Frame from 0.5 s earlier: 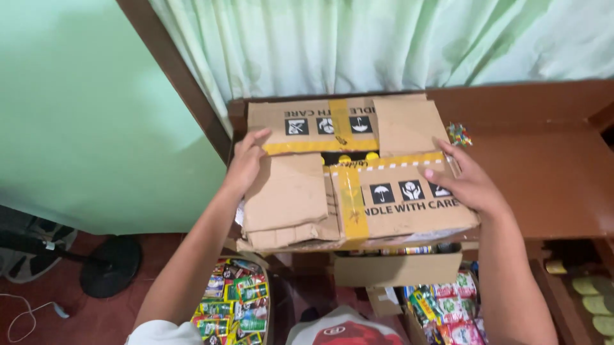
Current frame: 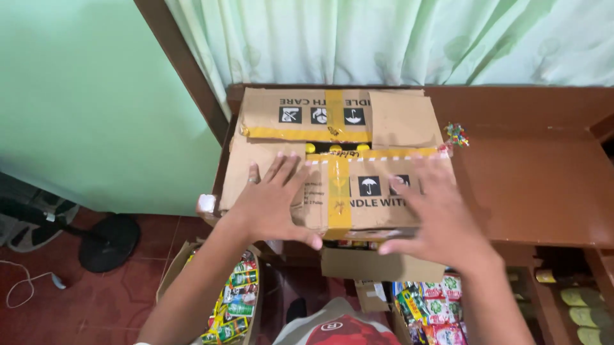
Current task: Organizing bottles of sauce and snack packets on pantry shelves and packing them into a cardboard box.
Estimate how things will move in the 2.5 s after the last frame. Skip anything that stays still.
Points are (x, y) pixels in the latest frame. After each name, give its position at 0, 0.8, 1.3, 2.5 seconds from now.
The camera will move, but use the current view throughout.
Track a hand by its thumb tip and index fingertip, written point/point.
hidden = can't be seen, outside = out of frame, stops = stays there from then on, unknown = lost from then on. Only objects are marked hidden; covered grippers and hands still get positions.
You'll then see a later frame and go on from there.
large cardboard box with yellow tape: (332, 161) (346, 166) (364, 189) (364, 189)
left hand: (318, 249)/(308, 163) (330, 230)/(309, 191) (372, 275)/(374, 260) (334, 237)/(333, 222)
right hand: (382, 247)/(389, 176) (366, 226)/(373, 190) (401, 295)/(402, 265) (431, 247)/(440, 235)

